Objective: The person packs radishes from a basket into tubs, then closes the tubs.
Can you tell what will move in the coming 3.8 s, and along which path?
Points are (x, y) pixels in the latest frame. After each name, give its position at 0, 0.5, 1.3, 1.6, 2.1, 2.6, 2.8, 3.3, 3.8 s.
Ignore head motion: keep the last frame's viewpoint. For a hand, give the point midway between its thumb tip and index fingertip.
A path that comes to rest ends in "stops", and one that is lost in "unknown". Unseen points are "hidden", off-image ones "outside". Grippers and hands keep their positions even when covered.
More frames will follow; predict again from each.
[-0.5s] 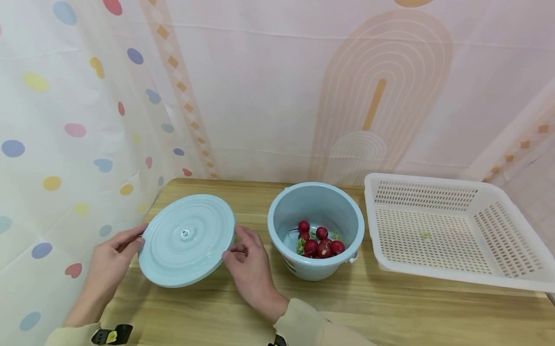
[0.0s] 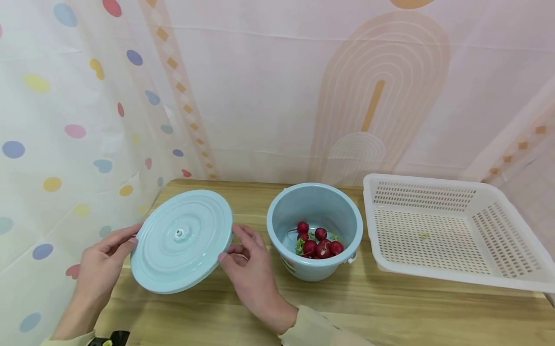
light blue round lid: (181, 240) (194, 236) (232, 226) (250, 222) (274, 217) (293, 215) (299, 214) (310, 216) (312, 219)
left hand: (130, 228) (141, 227) (169, 219) (186, 217) (210, 214) (231, 213) (238, 213) (252, 216) (255, 217)
right hand: (215, 236) (229, 232) (273, 223) (291, 218) (314, 211) (330, 207) (335, 206) (344, 208) (346, 211)

